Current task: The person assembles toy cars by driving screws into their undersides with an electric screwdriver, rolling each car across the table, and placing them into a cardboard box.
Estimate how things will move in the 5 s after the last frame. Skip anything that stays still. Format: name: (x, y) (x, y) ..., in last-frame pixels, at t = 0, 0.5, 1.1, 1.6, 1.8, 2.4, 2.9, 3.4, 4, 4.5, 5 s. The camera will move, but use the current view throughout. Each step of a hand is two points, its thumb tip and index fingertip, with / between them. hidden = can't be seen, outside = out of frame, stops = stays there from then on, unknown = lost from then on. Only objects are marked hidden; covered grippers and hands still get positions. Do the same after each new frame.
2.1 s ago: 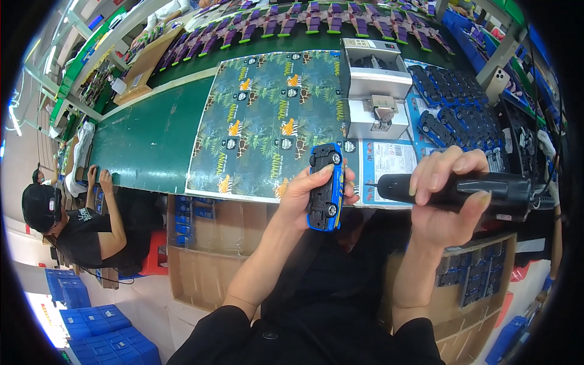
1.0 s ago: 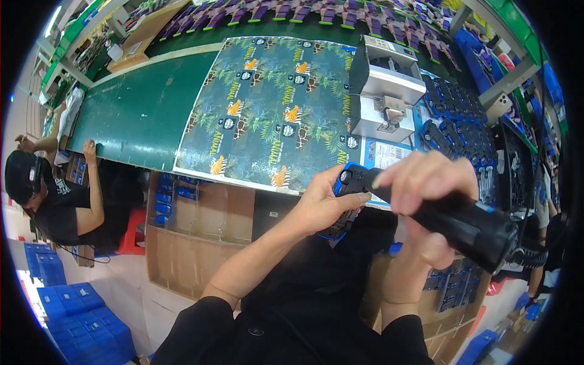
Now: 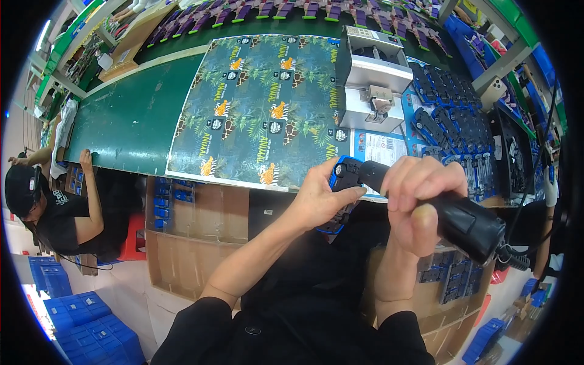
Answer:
black electric screwdriver: (433, 205) (422, 154) (420, 149) (419, 150) (419, 150) (420, 153) (429, 163) (497, 258) (488, 236) (459, 168) (429, 75)
blue toy car: (340, 193) (273, 194) (297, 166) (304, 164) (296, 160) (191, 130) (102, 120) stops
blue toy car: hidden hidden hidden hidden hidden hidden hidden (430, 175) (364, 181) (329, 176) (327, 172)
left hand: (362, 190)/(361, 174) (284, 154)/(322, 146) (276, 148)/(307, 133) (288, 153)/(302, 130) (281, 147)/(295, 126) (222, 153)/(222, 112) (207, 151)/(190, 129) (433, 175)/(414, 156) (373, 160)/(378, 155) (341, 160)/(344, 158) (337, 154)/(341, 150)
right hand: (428, 218)/(429, 189) (411, 132)/(414, 136) (405, 128)/(409, 131) (404, 130)/(408, 131) (403, 129)/(407, 130) (414, 131)/(414, 132) (429, 145)/(429, 142) (506, 263)/(503, 247) (500, 233)/(495, 222) (481, 151)/(472, 141) (400, 49)/(406, 60)

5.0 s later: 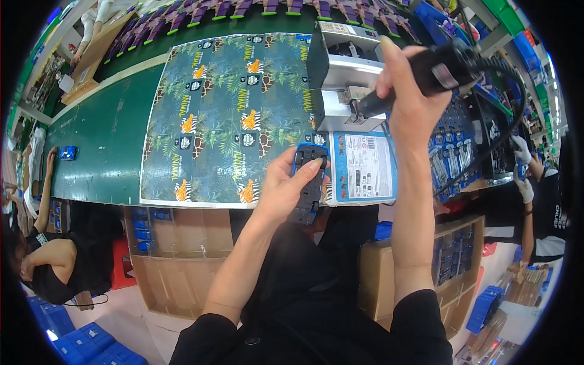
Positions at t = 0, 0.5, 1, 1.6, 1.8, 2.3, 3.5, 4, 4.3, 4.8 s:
black electric screwdriver: (417, 78) (438, 156) (409, 165) (408, 172) (458, 135) (415, 76) (406, 197) (394, 202) (388, 208) (396, 180)
blue toy car: (308, 182) (311, 184) (312, 187) (314, 187) (293, 167) (298, 169) stops
left hand: (317, 163)/(320, 157) (324, 168)/(326, 156) (328, 171)/(329, 159) (333, 174)/(332, 160) (299, 152)/(298, 137) (310, 171)/(303, 136) (312, 167)/(298, 138) (311, 169)/(304, 141) (310, 167)/(305, 142) (309, 160)/(305, 142)
right hand: (386, 50)/(392, 62) (458, 136)/(449, 133) (382, 156)/(398, 148) (398, 164)/(406, 160) (473, 116)/(463, 118) (384, 52)/(391, 66) (398, 198)/(393, 183) (346, 211)/(375, 194) (328, 211)/(363, 203) (364, 187)/(376, 172)

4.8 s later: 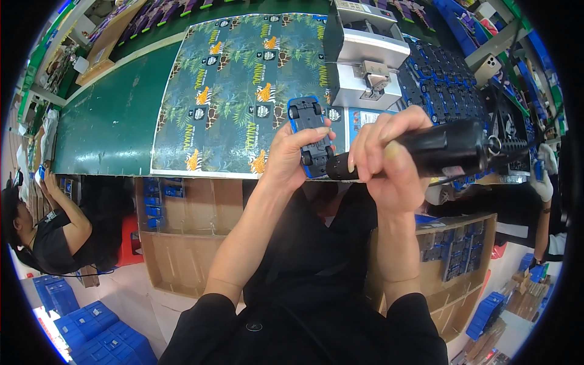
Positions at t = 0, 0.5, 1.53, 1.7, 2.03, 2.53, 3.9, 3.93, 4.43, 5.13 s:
black electric screwdriver: (411, 154) (415, 112) (376, 116) (376, 116) (376, 116) (376, 116) (410, 99) (412, 100) (464, 80) (447, 99)
blue toy car: (311, 137) (301, 143) (298, 240) (299, 254) (305, 252) (310, 248) (296, 181) (297, 170) (315, 149) (312, 151)
left hand: (322, 131)/(320, 114) (307, 132)/(307, 112) (280, 244)/(290, 224) (299, 263)/(303, 245) (315, 256)/(313, 246) (319, 254)/(318, 242) (310, 180)/(309, 166) (308, 162)/(307, 150) (321, 130)/(319, 122) (323, 131)/(323, 126)
right hand: (377, 148)/(390, 136) (431, 86)/(423, 88) (324, 250)/(327, 223) (320, 255)/(317, 236) (318, 249)/(314, 233) (314, 245)/(315, 233) (434, 119)/(443, 100) (435, 109)/(441, 89) (481, 51)/(466, 45) (466, 69)/(444, 62)

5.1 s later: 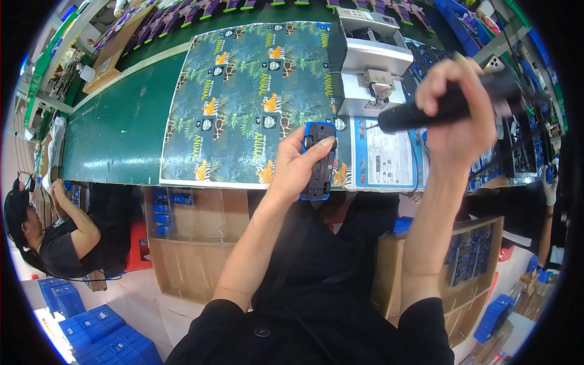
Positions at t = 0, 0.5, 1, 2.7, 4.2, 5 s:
black electric screwdriver: (450, 105) (444, 151) (470, 63) (408, 153) (433, 143) (486, 188)
blue toy car: (318, 162) (355, 89) (334, 57) (216, 76) (201, 129) (48, 160)
left hand: (328, 142)/(329, 135) (325, 149)/(327, 141) (327, 150)/(329, 143) (337, 148)/(337, 142) (282, 152)/(281, 101) (404, 159)/(395, 139)
right hand: (467, 77)/(445, 70) (490, 152)/(473, 129) (514, 61)/(496, 50) (383, 162)/(406, 140) (433, 120)/(434, 123) (504, 178)/(498, 173)

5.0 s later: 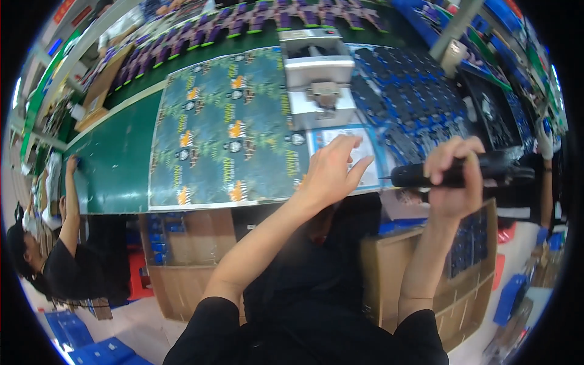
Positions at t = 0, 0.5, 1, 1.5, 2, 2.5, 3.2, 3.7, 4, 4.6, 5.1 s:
black electric screwdriver: (454, 172) (492, 208) (433, 108) (358, 55) (376, 123) (345, 133) (405, 110) (365, 65) (347, 60) (365, 58) (373, 129)
blue toy car: (402, 146) (412, 157) (294, 176) (289, 173) (293, 175) stops
left hand: (367, 161)/(356, 144) (410, 151)/(389, 140) (297, 150)/(303, 150) (303, 155)/(306, 152) (309, 159)/(309, 151) stops
right hand: (465, 157)/(458, 153) (504, 206)/(499, 194) (461, 92)/(442, 82) (330, 33)/(335, 39) (404, 99)/(390, 95) (385, 111)/(359, 109) (456, 91)/(430, 81) (338, 37)/(341, 47) (325, 39)/(330, 51) (336, 34)/(341, 43) (391, 106)/(380, 104)

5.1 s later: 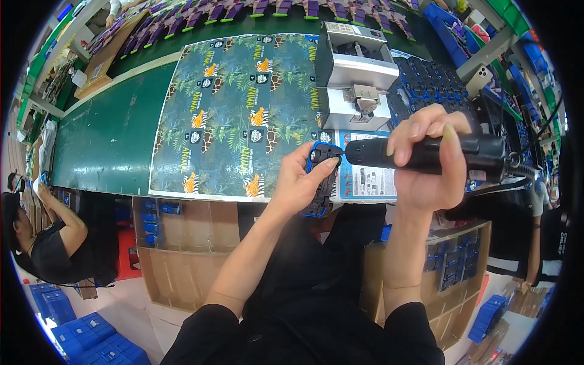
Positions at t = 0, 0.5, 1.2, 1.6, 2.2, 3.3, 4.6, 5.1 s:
black electric screwdriver: (427, 156) (402, 166) (413, 172) (452, 100) (430, 139) (388, 195) (412, 153) (495, 255)
blue toy car: (320, 180) (316, 177) (335, 191) (319, 179) (303, 174) (310, 168) (90, 164) (90, 164)
left hand: (334, 162)/(335, 154) (334, 164)/(333, 154) (334, 162)/(333, 154) (301, 152)/(310, 133) (318, 170)/(308, 129) (324, 170)/(321, 142) (185, 197)/(165, 160) (420, 180)/(409, 161)
right hand: (449, 138)/(438, 132) (377, 166)/(390, 152) (373, 158)/(388, 149) (449, 70)/(442, 66) (438, 107)/(424, 111) (377, 228)/(379, 191) (401, 154)/(396, 137) (504, 270)/(499, 241)

